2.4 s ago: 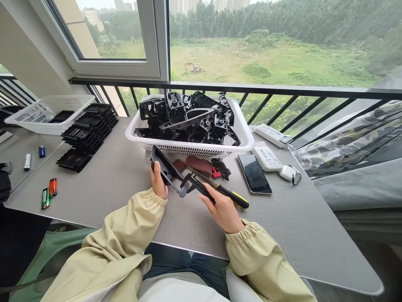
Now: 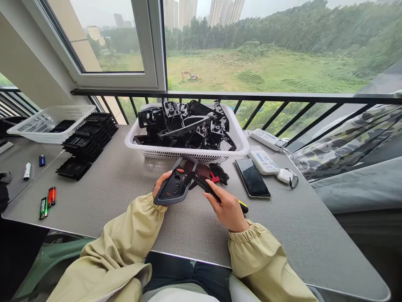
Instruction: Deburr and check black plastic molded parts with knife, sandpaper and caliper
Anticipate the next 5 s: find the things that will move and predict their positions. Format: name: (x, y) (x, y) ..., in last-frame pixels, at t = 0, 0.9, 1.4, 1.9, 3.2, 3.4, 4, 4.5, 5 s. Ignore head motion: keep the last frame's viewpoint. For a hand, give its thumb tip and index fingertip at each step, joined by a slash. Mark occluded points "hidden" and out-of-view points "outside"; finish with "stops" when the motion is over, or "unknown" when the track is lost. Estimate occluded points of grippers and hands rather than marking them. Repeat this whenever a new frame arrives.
black plastic molded bezel: (175, 183) (171, 180) (168, 178) (167, 178) (200, 212) (191, 216) (185, 221) (183, 216) (181, 219)
black caliper: (205, 186) (203, 188) (203, 190) (206, 186) (196, 187) stops
metal file with black and yellow handle: (239, 204) (239, 204) (239, 204) (239, 204) (239, 204) (239, 204) (210, 189) (204, 187) (210, 193)
right hand: (206, 193)/(204, 179) (205, 195)/(202, 183) (202, 198)/(200, 182) (205, 191)/(205, 180) (203, 188)/(199, 200) (195, 192)/(195, 207) (211, 188)/(209, 188) (205, 189)/(202, 187) (205, 191)/(199, 185)

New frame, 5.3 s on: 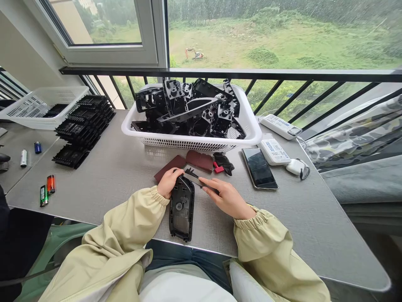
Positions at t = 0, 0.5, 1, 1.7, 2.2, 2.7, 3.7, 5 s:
black plastic molded bezel: (182, 208) (182, 208) (182, 208) (182, 211) (179, 213) stops

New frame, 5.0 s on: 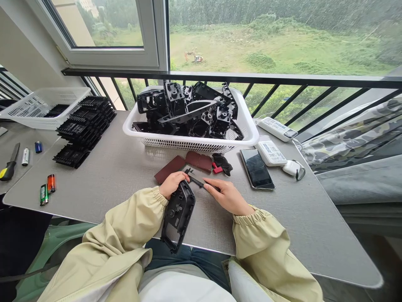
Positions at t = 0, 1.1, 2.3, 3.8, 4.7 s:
black plastic molded bezel: (178, 215) (183, 213) (190, 208) (196, 165) (196, 166)
metal file with black and yellow handle: (212, 187) (212, 178) (211, 188) stops
left hand: (189, 177)/(188, 181) (192, 177)/(190, 178) (194, 181)/(188, 173) (184, 169)/(175, 168) (183, 166)/(171, 168)
right hand: (204, 184)/(199, 179) (209, 179)/(205, 173) (205, 184)/(202, 177) stops

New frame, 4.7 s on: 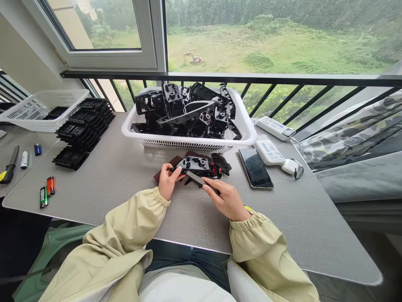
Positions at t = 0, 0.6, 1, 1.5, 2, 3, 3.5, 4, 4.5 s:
black plastic molded bezel: (195, 166) (192, 168) (191, 171) (193, 170) (194, 170) (187, 170) stops
metal file with black and yellow handle: (210, 186) (207, 191) (209, 189) (209, 188) (206, 187) (205, 189) (206, 192) (204, 195) (206, 191)
left hand: (182, 166)/(170, 168) (184, 171)/(169, 168) (182, 176)/(171, 166) (183, 169)/(175, 164) (183, 169)/(178, 163) (182, 173)/(170, 163) (176, 172)/(164, 161) (173, 171)/(155, 158) (180, 168)/(175, 166)
right hand: (204, 186)/(199, 178) (202, 191)/(200, 187) (202, 187)/(202, 187) (201, 185)/(202, 187) (200, 185)/(201, 190) (199, 188)/(199, 180) (199, 190)/(199, 178) (198, 194)/(196, 179) (200, 191)/(199, 176)

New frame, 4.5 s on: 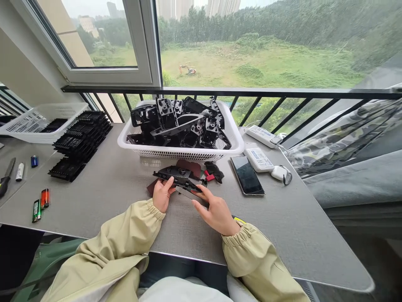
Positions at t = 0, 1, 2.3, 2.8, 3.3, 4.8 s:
black plastic molded bezel: (178, 179) (163, 140) (161, 140) (169, 137) (165, 137) (161, 139)
metal file with black and yellow handle: (200, 200) (225, 163) (218, 171) (215, 158) (221, 159) (228, 159)
left hand: (175, 177)/(170, 175) (190, 147)/(196, 144) (182, 147)/(193, 140) (194, 150)/(200, 151) (198, 152)/(198, 143) (189, 150)/(196, 141)
right hand: (194, 200)/(193, 184) (229, 163)/(213, 166) (214, 166)/(213, 179) (220, 158)/(204, 149) (226, 158)/(212, 149) (234, 158)/(219, 157)

